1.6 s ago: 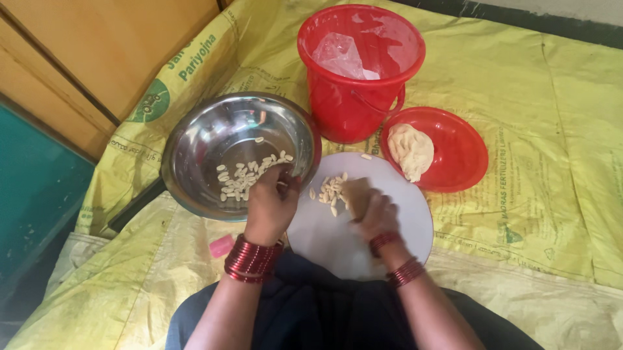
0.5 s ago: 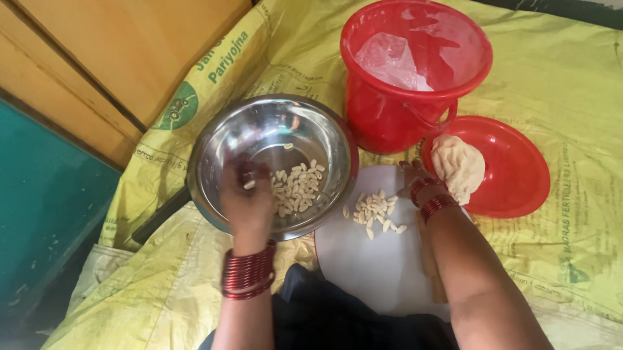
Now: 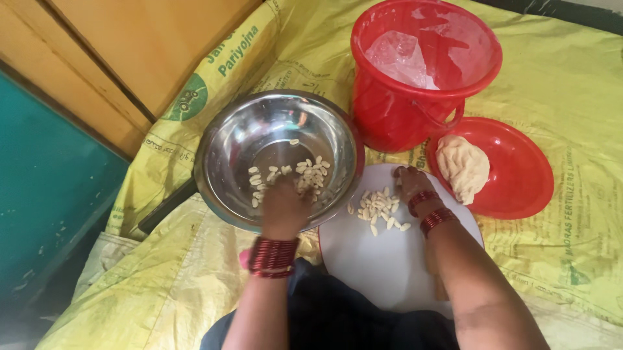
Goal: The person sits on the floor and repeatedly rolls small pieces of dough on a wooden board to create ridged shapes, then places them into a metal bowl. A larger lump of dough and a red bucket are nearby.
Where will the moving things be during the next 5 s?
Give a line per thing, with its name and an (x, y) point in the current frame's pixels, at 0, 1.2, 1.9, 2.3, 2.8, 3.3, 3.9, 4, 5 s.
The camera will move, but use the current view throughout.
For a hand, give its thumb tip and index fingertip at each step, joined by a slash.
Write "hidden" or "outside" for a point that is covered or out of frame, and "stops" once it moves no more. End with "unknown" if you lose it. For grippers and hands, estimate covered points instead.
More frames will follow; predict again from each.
left hand: (312, 188)/(299, 175) (305, 194)/(295, 193) (232, 189)/(203, 187) (251, 188)/(225, 189) (253, 186)/(227, 188) (271, 188)/(245, 187) (283, 190)/(258, 188) (286, 191)/(262, 189) (311, 209)/(298, 196)
right hand: (397, 189)/(396, 175) (349, 198)/(343, 184) (328, 206)/(329, 203) (344, 195)/(347, 179) (274, 238)/(275, 212) (311, 219)/(317, 207) (361, 227)/(372, 214) (368, 228)/(381, 219) (402, 214)/(412, 201)

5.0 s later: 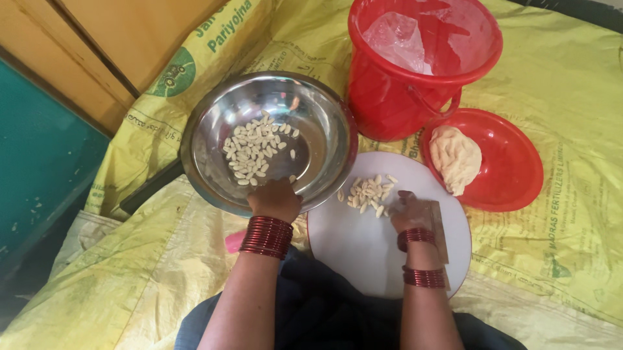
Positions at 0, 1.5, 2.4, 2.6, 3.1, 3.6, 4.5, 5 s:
small dough piece: hidden hidden hidden hidden hidden hidden (339, 163) (310, 168)
left hand: (301, 196)/(288, 183) (275, 174)/(252, 171) (281, 177)/(258, 173) (283, 179)/(262, 168) (286, 178)/(263, 171) (285, 178)/(264, 170) (283, 176)/(260, 169) (279, 176)/(256, 172)
right hand: (392, 206)/(402, 193) (349, 191)/(355, 185) (382, 173)/(387, 161) (391, 185)/(395, 165) (374, 208)/(369, 183) (377, 207)/(374, 189) (337, 165)/(333, 158) (337, 167)/(336, 157)

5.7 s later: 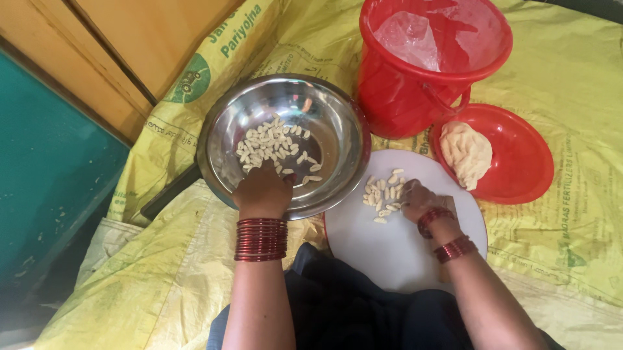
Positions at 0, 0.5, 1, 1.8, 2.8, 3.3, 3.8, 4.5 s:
small bunch of dough pieces: hidden (395, 204) (335, 183) (313, 193) (304, 189) (305, 184) (305, 179) (299, 177)
left hand: (295, 176)/(271, 172) (297, 177)/(271, 171) (295, 176)/(271, 171) (290, 173)/(267, 171) (293, 175)/(268, 171) (297, 183)/(296, 181) (292, 174)/(291, 178) (293, 178)/(290, 176)
right hand: (403, 202)/(407, 189) (399, 208)/(399, 200) (335, 178)/(329, 174) (303, 185)/(300, 182) (306, 188)/(303, 185) (309, 179)/(301, 170) stops

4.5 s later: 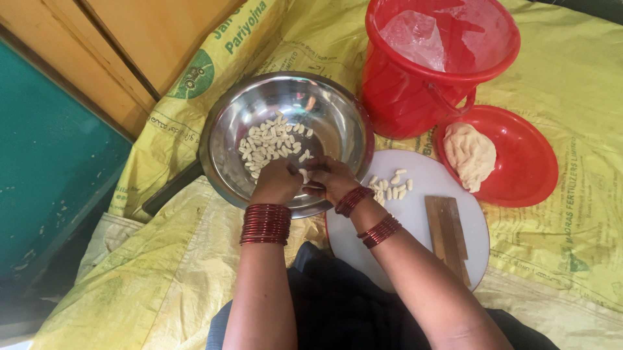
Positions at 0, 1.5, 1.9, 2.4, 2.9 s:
left hand: (297, 175)/(295, 173) (284, 178)/(274, 178) (284, 177)/(275, 180) (285, 179)/(279, 182) (293, 180)/(283, 181)
right hand: (311, 173)/(307, 164) (408, 202)/(410, 198) (386, 215)/(389, 210) (370, 195)/(373, 188) (376, 229)/(380, 221)

